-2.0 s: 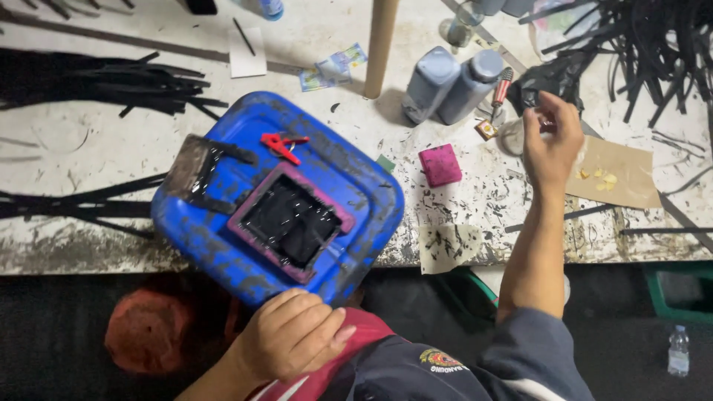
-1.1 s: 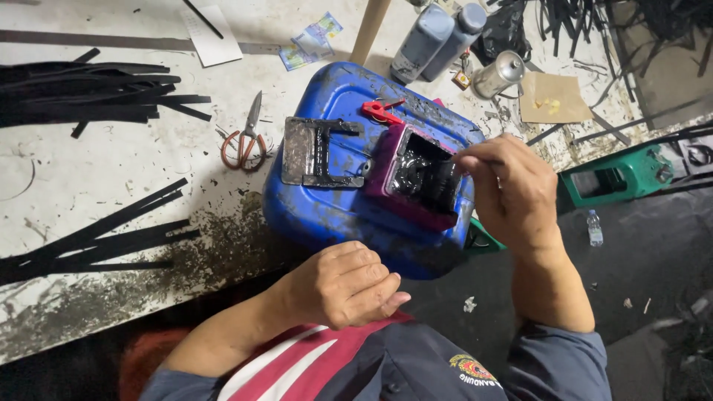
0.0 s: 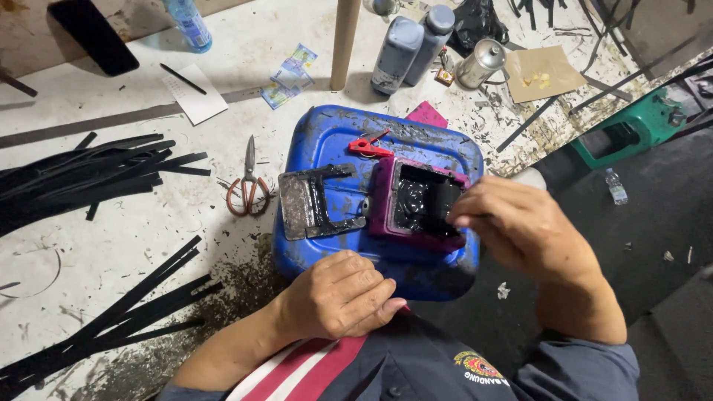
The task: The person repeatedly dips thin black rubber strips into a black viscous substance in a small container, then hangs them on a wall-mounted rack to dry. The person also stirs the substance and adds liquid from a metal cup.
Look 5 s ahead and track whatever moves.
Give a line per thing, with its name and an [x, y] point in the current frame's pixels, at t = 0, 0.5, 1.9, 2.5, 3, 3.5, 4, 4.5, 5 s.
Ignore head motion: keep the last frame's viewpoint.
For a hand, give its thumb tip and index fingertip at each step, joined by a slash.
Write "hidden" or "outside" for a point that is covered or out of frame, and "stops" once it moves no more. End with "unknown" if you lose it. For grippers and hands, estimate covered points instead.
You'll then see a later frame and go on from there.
thin stirring stick: [449, 225] [434, 176] [433, 181] [444, 177] [427, 218] [452, 179] [450, 220] [424, 208] [437, 182]
left hand: [404, 300]/[391, 286] [405, 296]/[392, 282] [402, 289]/[388, 279] [403, 287]/[395, 274] [402, 288]/[394, 275] [404, 288]/[395, 273] stops
right hand: [465, 222]/[458, 221] [452, 175]/[446, 178] [447, 182]/[448, 182] [456, 173]/[455, 179] [442, 211]/[428, 223] [463, 179]/[457, 187] [469, 213]/[461, 226] [441, 202]/[435, 213] [441, 174]/[437, 189]

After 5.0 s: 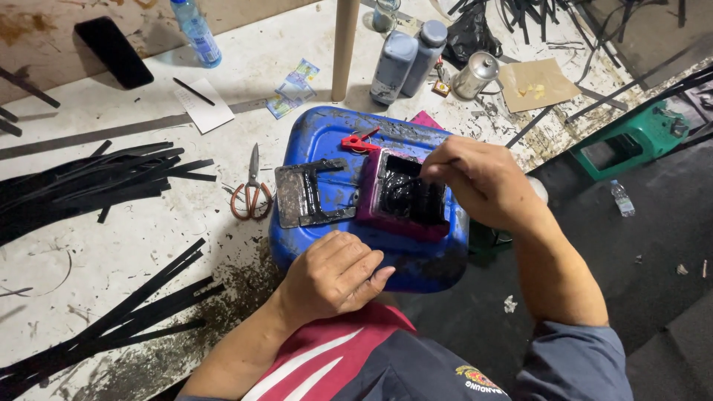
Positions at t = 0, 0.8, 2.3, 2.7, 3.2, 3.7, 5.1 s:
notched metal cover plate: [308, 194] [308, 194] [313, 199] [311, 197] [310, 197] [309, 198] [317, 175]
thin stirring stick: [423, 174] [428, 192] [419, 190] [432, 210] [416, 182] [421, 208] [439, 186]
left hand: [392, 272]/[385, 258] [390, 274]/[384, 260] [309, 225]/[284, 174] [292, 219]/[263, 164] [292, 221]/[270, 170] [291, 222]/[276, 168] [283, 194]/[255, 173]
right hand: [426, 165]/[423, 180] [442, 183]/[434, 195] [431, 183]/[427, 195] [440, 202]/[441, 214] [430, 171]/[422, 179] [432, 198]/[426, 211] [451, 178]/[444, 188]

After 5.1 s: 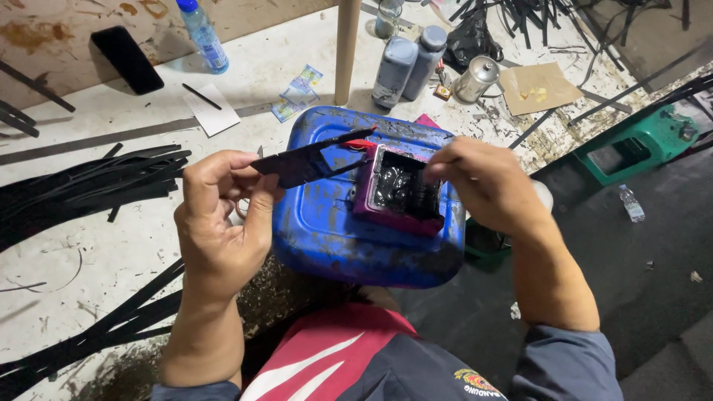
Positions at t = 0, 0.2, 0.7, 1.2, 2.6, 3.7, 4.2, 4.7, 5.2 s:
notched metal cover plate: [306, 163] [312, 163] [329, 161] [350, 164] [367, 164] [373, 169] [380, 174] [393, 176] [407, 167]
thin stirring stick: [427, 175] [448, 168] [439, 164] [431, 162] [428, 180] [472, 191] [466, 200] [480, 200] [490, 159]
left hand: [274, 181]/[246, 160] [283, 185]/[258, 165] [300, 182]/[273, 163] [323, 184]/[297, 169] [336, 184]/[312, 168] [343, 189]/[320, 173] [348, 193]/[326, 177] [358, 193]/[335, 178] [375, 189]/[351, 175]
right hand: [438, 167]/[432, 178] [447, 163]/[445, 179] [434, 162]/[429, 182] [443, 168]/[437, 183] [471, 183]/[454, 182] [526, 186]/[512, 188] [524, 202]/[507, 200] [523, 219]/[515, 211] [498, 182]/[491, 179]

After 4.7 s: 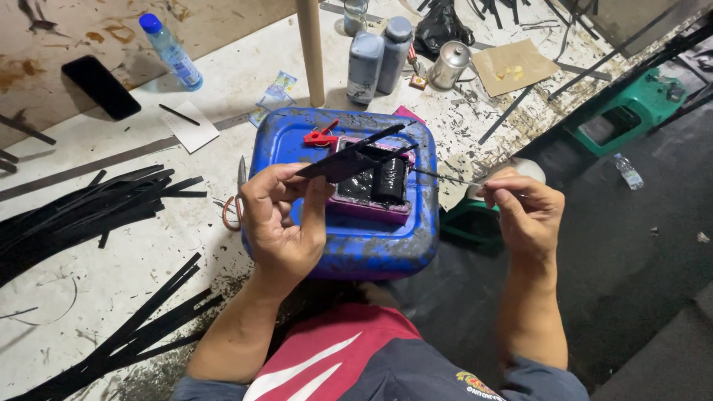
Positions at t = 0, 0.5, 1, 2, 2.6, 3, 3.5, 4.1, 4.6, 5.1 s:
notched metal cover plate: [350, 160] [363, 150] [390, 144] [391, 137] [398, 128] [393, 137] [381, 140] [391, 171] [375, 174] [370, 169]
thin stirring stick: [448, 177] [465, 138] [419, 154] [401, 166] [425, 181] [424, 181] [427, 180] hidden hidden hidden
left hand: [318, 182]/[291, 169] [333, 176]/[304, 163] [372, 168]/[348, 168] [378, 163]/[357, 167] [382, 149]/[360, 150] [375, 159]/[351, 160] [357, 167]/[335, 160] [366, 194]/[369, 206] [348, 198]/[351, 206] [341, 187]/[341, 186]
right hand: [496, 191]/[488, 185] [478, 161]/[470, 158] [426, 168]/[423, 166] [409, 178]/[409, 180] [427, 200]/[428, 201] [427, 200]/[430, 203] [463, 144]/[464, 146] [439, 230]/[425, 127] [407, 220]/[407, 122] [393, 214]/[404, 119]

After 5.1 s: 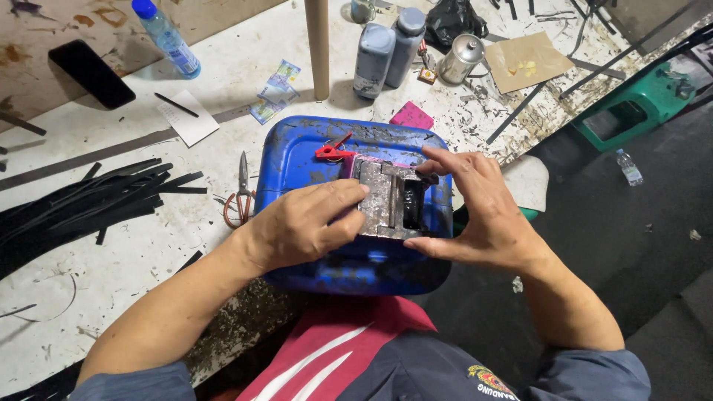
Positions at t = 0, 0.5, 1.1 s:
left hand: [356, 218]/[356, 218] [366, 232]/[370, 161] [365, 229]/[368, 159]

